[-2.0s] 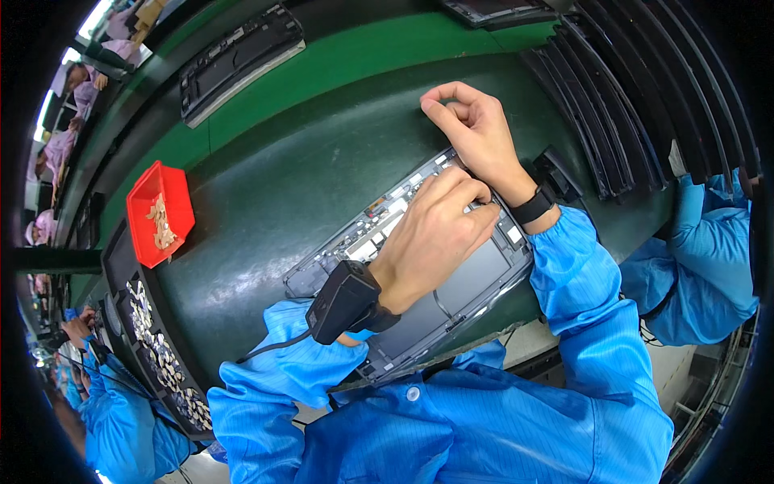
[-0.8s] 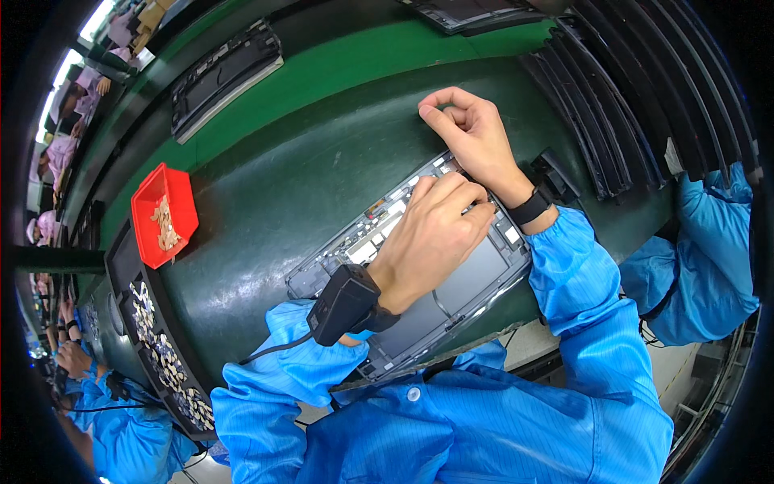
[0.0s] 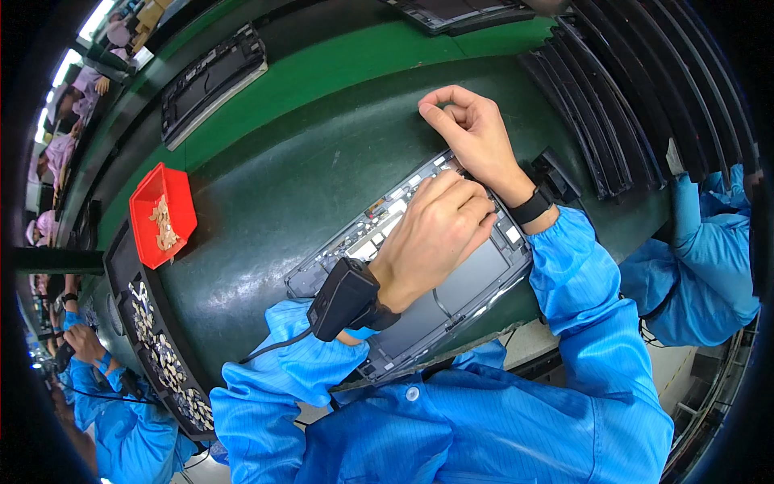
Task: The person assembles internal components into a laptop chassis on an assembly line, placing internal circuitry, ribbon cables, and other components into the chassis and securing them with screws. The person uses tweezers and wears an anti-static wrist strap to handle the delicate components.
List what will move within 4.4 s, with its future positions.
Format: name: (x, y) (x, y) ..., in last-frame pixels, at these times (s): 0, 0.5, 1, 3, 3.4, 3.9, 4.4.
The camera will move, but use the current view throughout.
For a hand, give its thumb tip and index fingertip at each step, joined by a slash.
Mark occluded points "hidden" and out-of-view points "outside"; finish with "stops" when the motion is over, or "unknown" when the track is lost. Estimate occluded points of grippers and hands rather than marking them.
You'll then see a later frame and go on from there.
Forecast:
gray laptop chassis with circuit board: (409, 269) (409, 269) (409, 269) (394, 251) (243, 75) (168, 130) (168, 130)
gray laptop chassis with circuit board: (212, 82) (212, 82) (212, 82) (212, 82) (212, 82) (159, 126) (115, 139)
dark foam pad: (219, 99) (219, 99) (219, 99) (219, 99) (219, 99) (168, 141) hidden
left hand: (488, 223)/(486, 210) (488, 224)/(486, 211) (486, 226)/(486, 209) (497, 280)/(488, 219) (488, 199)/(453, 205) (397, 113)/(408, 119) (435, 150)/(426, 151)

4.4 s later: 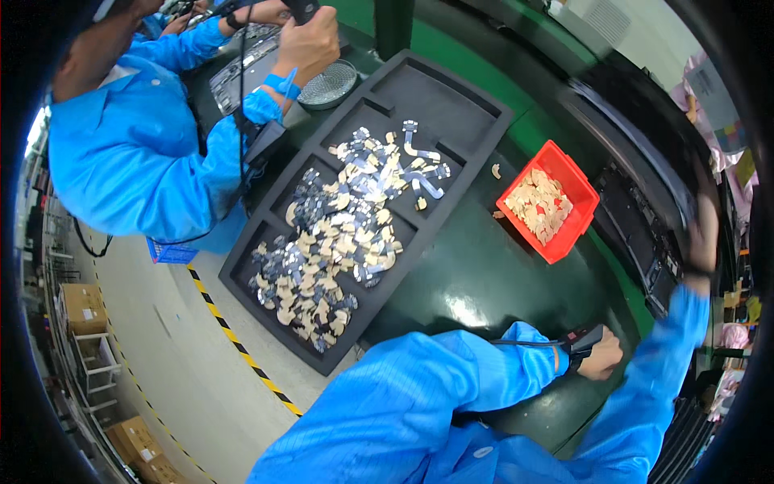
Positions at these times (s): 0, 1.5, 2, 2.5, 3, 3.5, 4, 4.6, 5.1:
gray laptop chassis with circuit board: (635, 145) (582, 368) (582, 368) (582, 368) (582, 368) (582, 368) (582, 368) (582, 368) (556, 411)
small black ribbon cable: hidden (609, 299) (590, 324) (587, 323) (590, 317) (590, 332) (591, 301) (633, 370) (588, 399)
left hand: (603, 372)/(599, 366) (583, 313)/(589, 296) (589, 313)/(596, 292) (591, 292)/(588, 288) (584, 316)/(599, 308) (583, 327)/(602, 320) (589, 227)/(601, 208) (605, 367)/(624, 335) (559, 403)/(589, 392)
right hand: (684, 188)/(687, 156) (599, 323)/(607, 295) (593, 330)/(592, 303) (594, 327)/(586, 307) (579, 317)/(574, 301) (582, 338)/(572, 326) (586, 321)/(586, 295) (633, 372)/(636, 357) (593, 403)/(591, 400)

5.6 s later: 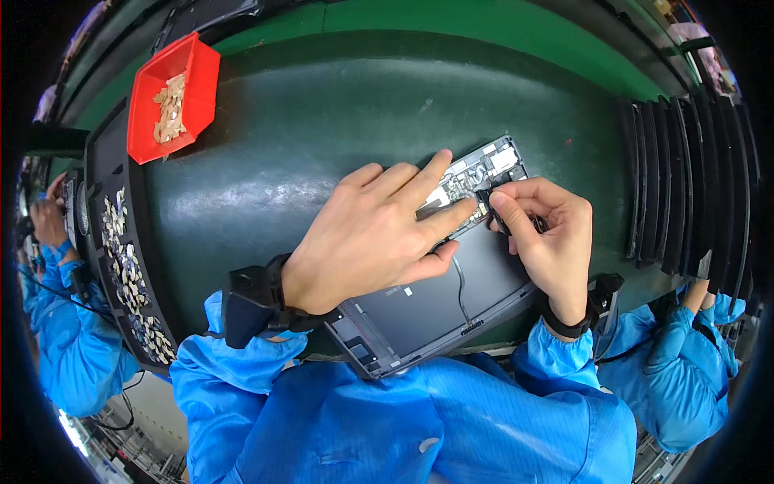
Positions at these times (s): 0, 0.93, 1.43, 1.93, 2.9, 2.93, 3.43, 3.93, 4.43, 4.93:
gray laptop chassis with circuit board: (435, 257) (435, 257) (435, 257) (435, 257) (435, 257) (435, 257) (435, 257) (435, 257) (434, 240) (412, 170)
small black ribbon cable: (489, 202) (490, 204) (489, 205) (487, 206) (522, 198) (523, 200) (503, 197) (507, 198) (493, 184) hidden
left hand: (438, 242)/(464, 207) (435, 245)/(463, 210) (434, 246)/(462, 211) (437, 242)/(465, 208) (515, 227)/(520, 198) (517, 226)/(522, 200) (501, 226)/(515, 208) (503, 228)/(518, 214) (510, 296)/(504, 217) (502, 243)/(510, 184)
right hand: (497, 197)/(496, 198) (499, 199)/(497, 202) (497, 201)/(495, 205) (496, 201)/(495, 203) (534, 184)/(529, 170) (536, 186)/(531, 172) (561, 167)/(552, 151) (551, 167)/(543, 156) (520, 190)/(518, 191) (534, 128)/(520, 129)

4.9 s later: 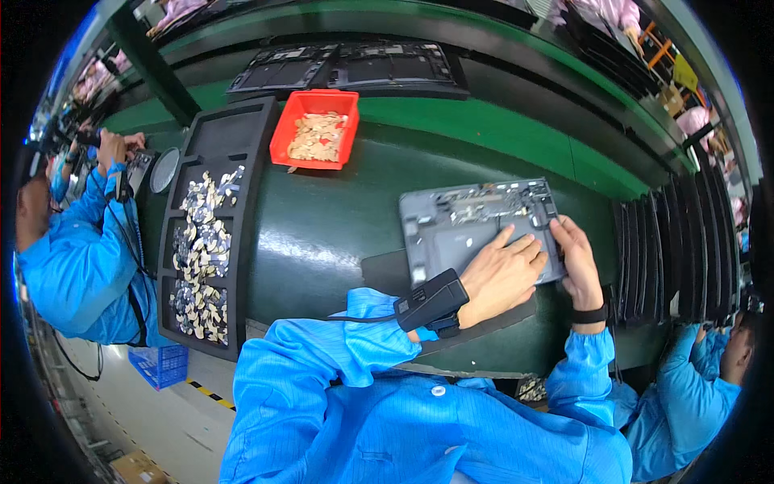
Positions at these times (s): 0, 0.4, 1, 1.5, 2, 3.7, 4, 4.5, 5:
gray laptop chassis with circuit board: (481, 235) (514, 239) (521, 224) (517, 99) (491, 83) stops
gray laptop chassis with circuit board: (393, 67) (393, 67) (393, 67) (393, 67) (414, 53) (495, 242) stops
dark foam pad: (441, 296) (444, 296) (550, 281) (525, 122) hidden (486, 121) stops
small black ribbon cable: hidden hidden hidden hidden hidden (403, 183) (395, 183) (417, 159) (419, 179)
left hand: (528, 295)/(537, 255) (413, 339)/(364, 270) (460, 336)/(422, 253) (393, 311)/(390, 289) (267, 270)/(258, 245) (390, 176)/(393, 158) (363, 157)/(367, 146) (407, 158)/(409, 144) (409, 177)/(412, 163)
right hand: (556, 223)/(546, 223) (578, 203)/(569, 202) (588, 201)/(594, 198) (482, 67)/(504, 76) (457, 31)/(465, 30) (419, 183)/(402, 169) (409, 183)/(396, 169) (421, 162)/(413, 159) (414, 181)/(401, 182)

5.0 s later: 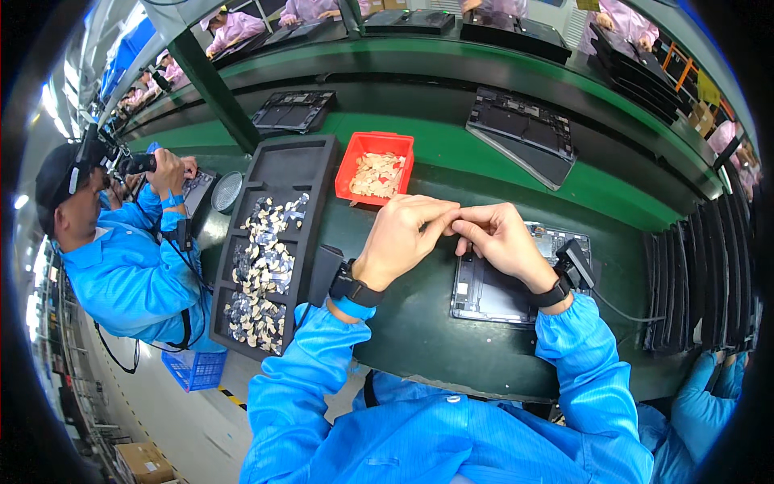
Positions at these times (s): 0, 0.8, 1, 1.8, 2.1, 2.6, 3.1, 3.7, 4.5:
small black ribbon cable: (460, 220) (489, 224) (572, 228) (557, 297) stops
left hand: (451, 219)/(453, 206) (484, 217)/(482, 211) (520, 238)/(519, 197) (525, 307)/(545, 294) (518, 309)/(540, 294) stops
right hand: (455, 222)/(444, 222) (490, 199)/(480, 189) (570, 213)/(563, 195) (562, 292)/(562, 291) (559, 293)/(559, 295) stops

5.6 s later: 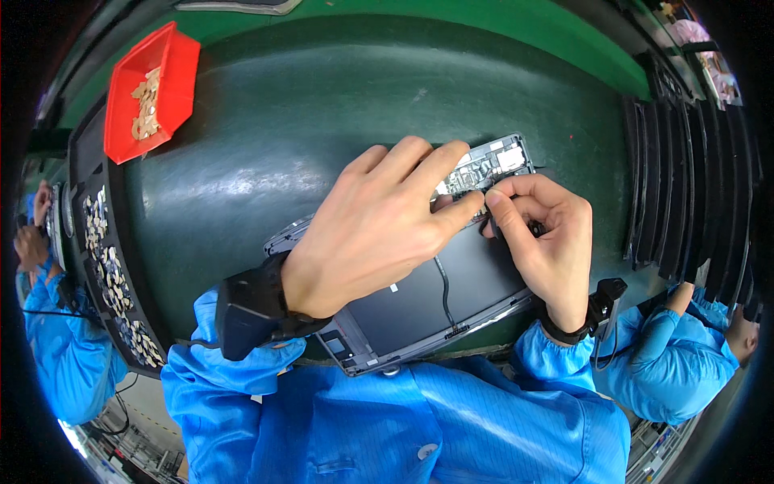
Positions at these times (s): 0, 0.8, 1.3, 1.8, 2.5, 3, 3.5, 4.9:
gray laptop chassis with circuit board: (416, 258) (416, 258) (416, 258) (426, 250) (382, 295) (487, 17) outside outside
gray laptop chassis with circuit board: hidden hidden (660, 76) (660, 76) (660, 76) (660, 76) (660, 76) (596, 5)
small black ribbon cable: (485, 203) (527, 216) (519, 214) hidden hidden hidden hidden hidden
left hand: (429, 227)/(469, 198) (506, 241)/(522, 223) (505, 238)/(516, 223) (504, 291)/(514, 217) (493, 328)/(489, 235) (491, 285)/(505, 212) (452, 215)/(456, 195) outside
right hand: (494, 195)/(492, 200) (578, 175)/(581, 146) (568, 178)/(572, 150) (539, 196)/(547, 192) (524, 236)/(529, 212) (591, 39)/(571, 44) (474, 65)/(457, 61) (616, 124)/(576, 100)

